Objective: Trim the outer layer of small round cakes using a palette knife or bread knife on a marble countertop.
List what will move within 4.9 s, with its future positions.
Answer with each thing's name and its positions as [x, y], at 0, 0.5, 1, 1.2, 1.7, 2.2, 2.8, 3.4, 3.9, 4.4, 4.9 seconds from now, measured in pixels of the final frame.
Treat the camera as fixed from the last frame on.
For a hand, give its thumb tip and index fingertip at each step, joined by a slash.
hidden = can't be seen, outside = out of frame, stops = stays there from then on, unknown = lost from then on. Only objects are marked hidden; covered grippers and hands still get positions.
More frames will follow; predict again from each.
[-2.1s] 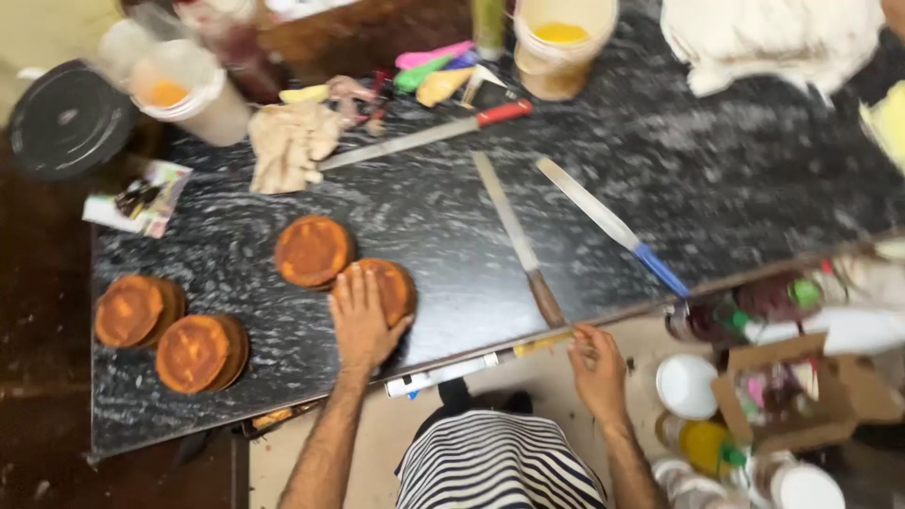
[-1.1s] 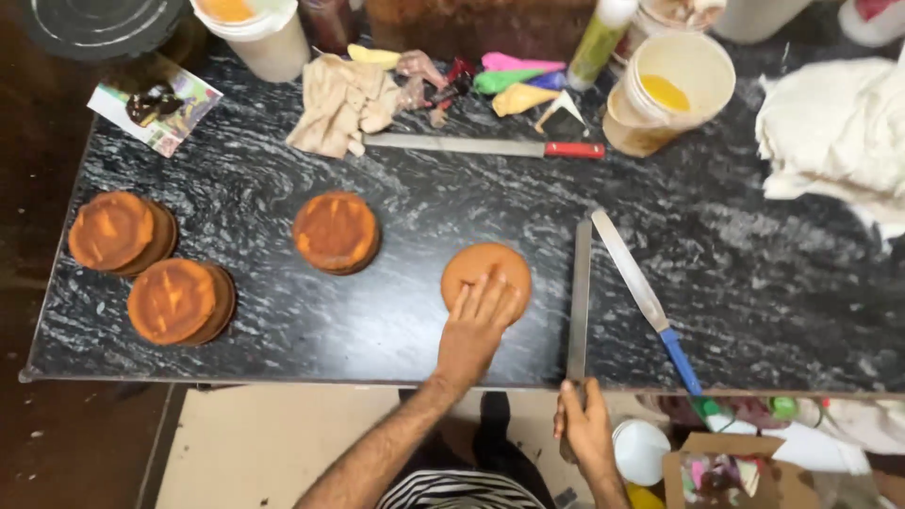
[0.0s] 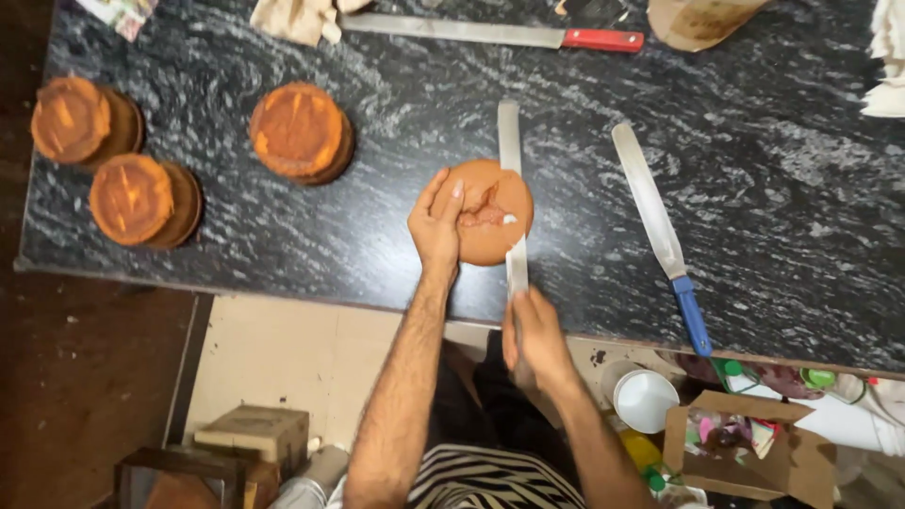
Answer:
long bread knife with wooden handle: [516, 247] [497, 291] [478, 288] [475, 270] [525, 263] [597, 274] [534, 261] [494, 257] [477, 240] [464, 262] [454, 287]
small round cake: [485, 212] [481, 211] [479, 211] [490, 218] [534, 208] [464, 190] [458, 204] [438, 198] [444, 205] [445, 205] [437, 204]
left hand: [458, 190]/[446, 173] [455, 188]/[443, 171] [433, 189]/[438, 174] [435, 198]/[438, 179] [493, 204]/[451, 157] [509, 239]/[463, 158] [456, 182]/[441, 160] [441, 182]/[428, 167] [443, 183]/[434, 172] [428, 181]/[423, 168] [400, 189]/[400, 169]
right hand: [521, 292]/[510, 319] [501, 338]/[493, 355] [483, 340]/[477, 355] [480, 315]/[475, 336] [547, 308]/[524, 327] [600, 318]/[581, 331] [541, 317]/[528, 333] [502, 311]/[491, 328] [484, 284]/[476, 304] [474, 311]/[467, 332] [463, 340]/[454, 356]

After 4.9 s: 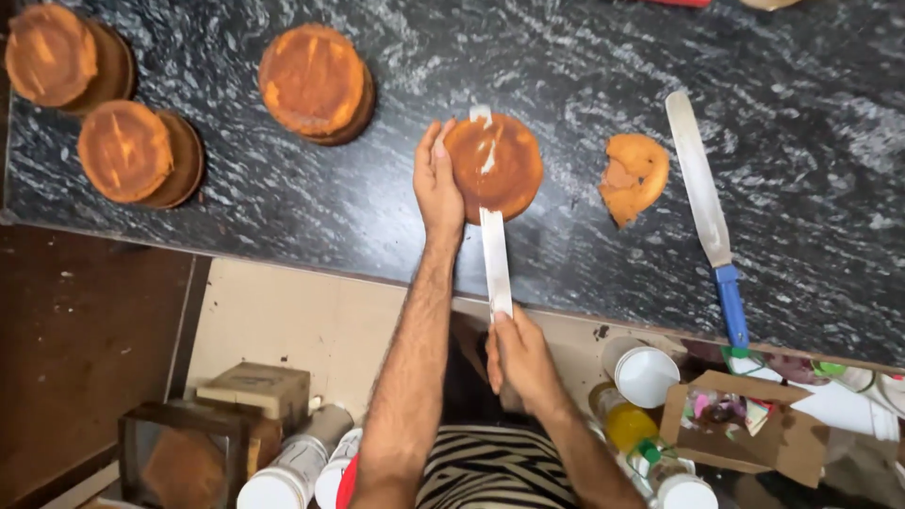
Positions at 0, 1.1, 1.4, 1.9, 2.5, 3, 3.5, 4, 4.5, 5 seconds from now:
long bread knife with wooden handle: [495, 259] [610, 231] [636, 241] [683, 226] [616, 241] [530, 241] [534, 219] [547, 243] [524, 274] [528, 273]
small round cake: [492, 168] [503, 161] [503, 161] [503, 161] [497, 177] [457, 166] [467, 177] [485, 179] [476, 181] [484, 186]
left hand: [438, 146]/[437, 123] [568, 261]/[545, 174] [546, 236]/[505, 160] [593, 282]/[620, 221] [501, 152]/[466, 135] [515, 239]/[450, 150] [522, 230]/[473, 160] [481, 162]/[454, 114] [481, 146]/[450, 143] [476, 152]/[448, 147]
right hand: [499, 314]/[488, 331] [621, 282]/[600, 296] [639, 299]/[615, 312] [657, 297]/[639, 304] [603, 314]/[603, 299] [562, 317]/[549, 281] [559, 288]/[552, 250] [558, 299]/[564, 287] [535, 342]/[543, 325] [538, 339]/[545, 324]

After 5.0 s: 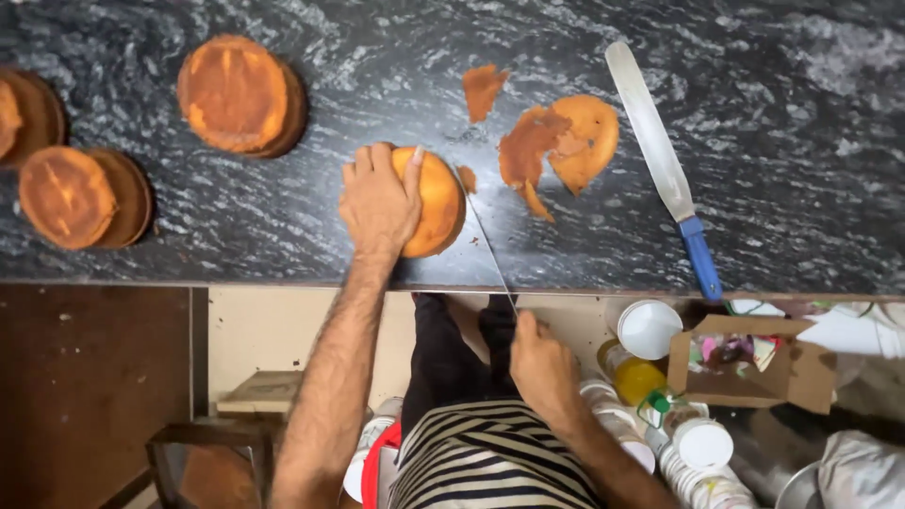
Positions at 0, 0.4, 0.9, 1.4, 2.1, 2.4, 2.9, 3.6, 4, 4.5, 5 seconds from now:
long bread knife with wooden handle: [499, 269] [491, 247] [497, 268] [505, 248] [462, 219] [489, 254] [491, 262] [461, 217] [474, 237] [469, 244] [472, 250]
small round cake: [416, 202] [409, 209] [393, 223] [397, 220] [407, 212] [419, 214] [413, 215] [407, 224] [412, 232] [399, 232] [395, 236]
left hand: [421, 156]/[393, 155] [438, 162]/[402, 148] [469, 250]/[397, 180] [476, 231]/[407, 187] [425, 170]/[390, 158] [415, 158]/[371, 151] [410, 158]/[370, 154] [434, 172]/[403, 159] [438, 177]/[403, 159] [426, 175]/[388, 161] [418, 178]/[384, 162]
right hand: [518, 335]/[524, 318] [514, 313]/[520, 288] [536, 336]/[516, 297] [538, 320]/[525, 285] [488, 281]/[489, 266] [509, 312]/[509, 301] [510, 318]/[513, 310] [492, 289]/[491, 274] [498, 296]/[497, 286] [493, 302]/[490, 285] [489, 304]/[491, 284]

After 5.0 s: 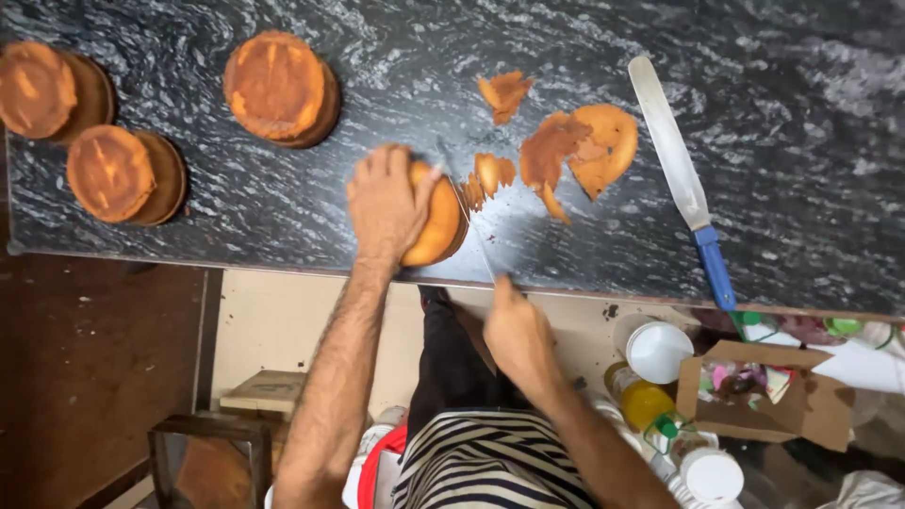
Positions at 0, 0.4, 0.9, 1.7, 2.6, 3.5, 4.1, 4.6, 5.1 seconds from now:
long bread knife with wooden handle: [485, 247] [506, 289] [503, 288] [463, 231] [482, 262] [501, 305] [503, 308] [476, 277] [534, 267]
small round cake: [419, 213] [426, 216] [416, 221] [408, 227] [419, 228] [413, 232] [411, 233] [409, 233] [423, 144]
left hand: [439, 169]/[407, 153] [425, 163]/[397, 173] [414, 167]/[383, 176] [424, 180]/[390, 181] [414, 181]/[376, 175] [422, 195]/[386, 185] [413, 193]/[378, 193] [434, 204]/[385, 181] [456, 157]/[398, 101]
right hand: [499, 300]/[502, 282] [521, 353]/[526, 346] [522, 355]/[526, 347] [489, 292]/[491, 272] [505, 319]/[506, 307] [523, 362]/[527, 346] [528, 379]/[532, 367] [497, 337]/[499, 322] [548, 329]/[556, 310]

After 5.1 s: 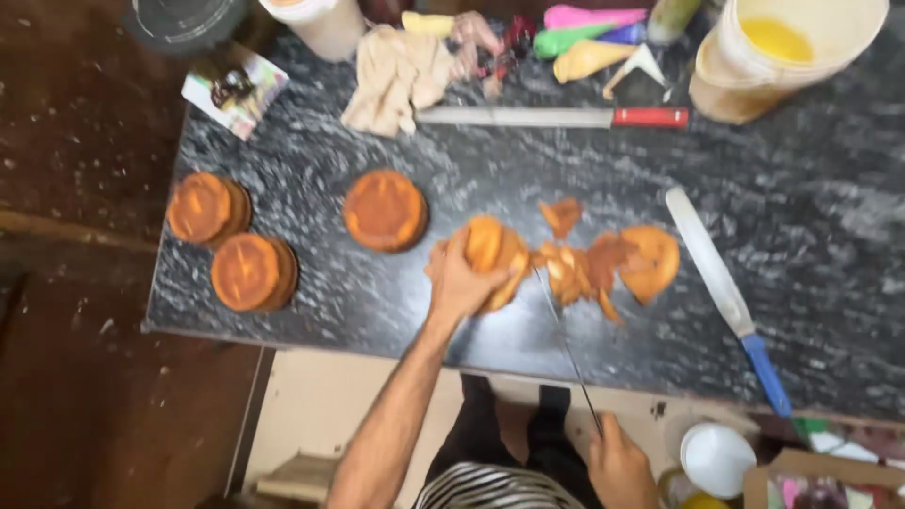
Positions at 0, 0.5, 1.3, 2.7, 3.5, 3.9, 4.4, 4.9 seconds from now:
long bread knife with wooden handle: [577, 370] [562, 359] [543, 325] [488, 303] [465, 306] [464, 324] [545, 331] [580, 338]
small round cake: [489, 263] [426, 147] stops
small round cake: [385, 209] [406, 204] [457, 260] [475, 263] [481, 262] [488, 259] [497, 263] [442, 244]
left hand: [514, 273]/[467, 227] [398, 173]/[378, 164] [469, 274]/[445, 240] [439, 245]/[441, 233] [435, 251]/[444, 233] [416, 253]/[437, 232] [483, 257]/[425, 225] [449, 280]/[430, 226]
right hand: [592, 433]/[599, 414] [554, 407]/[557, 417] [546, 375]/[533, 376] [492, 339]/[483, 359] [470, 344]/[459, 361] [468, 355]/[459, 373] [544, 369]/[533, 381] [573, 384]/[565, 390]

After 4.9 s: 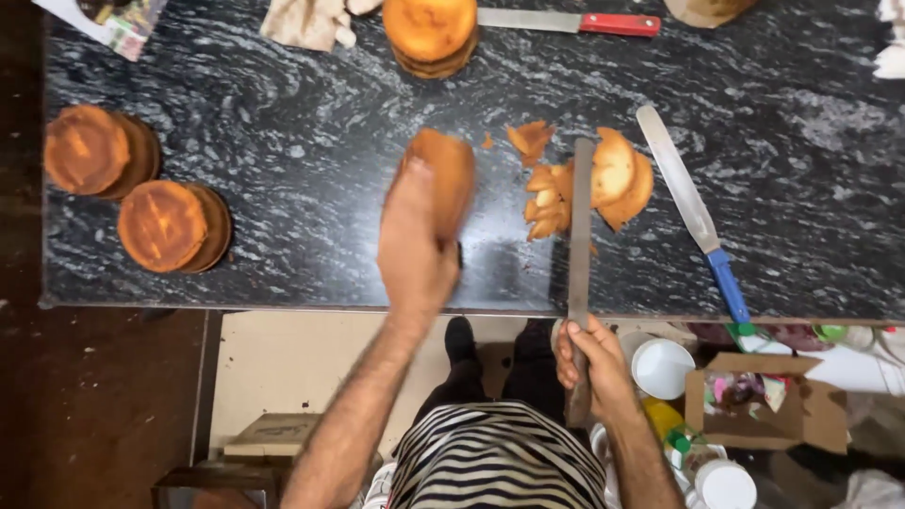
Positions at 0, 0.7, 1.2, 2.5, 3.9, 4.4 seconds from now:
long bread knife with wooden handle: [578, 280] [534, 280] [491, 250] [469, 262] [438, 274] [537, 236]
small round cake: [434, 188] [455, 213] [441, 210] [452, 212] [460, 214] [486, 201]
left hand: [440, 229]/[421, 167] [438, 193]/[424, 168] [420, 187]/[416, 169] [406, 195]/[402, 172] [380, 214]/[391, 183] [482, 190]/[448, 161]
right hand: [574, 327]/[565, 334] [544, 325]/[526, 336] [500, 290]/[489, 308] [476, 297]/[467, 318] [448, 317]/[441, 335] [543, 304]/[552, 267]

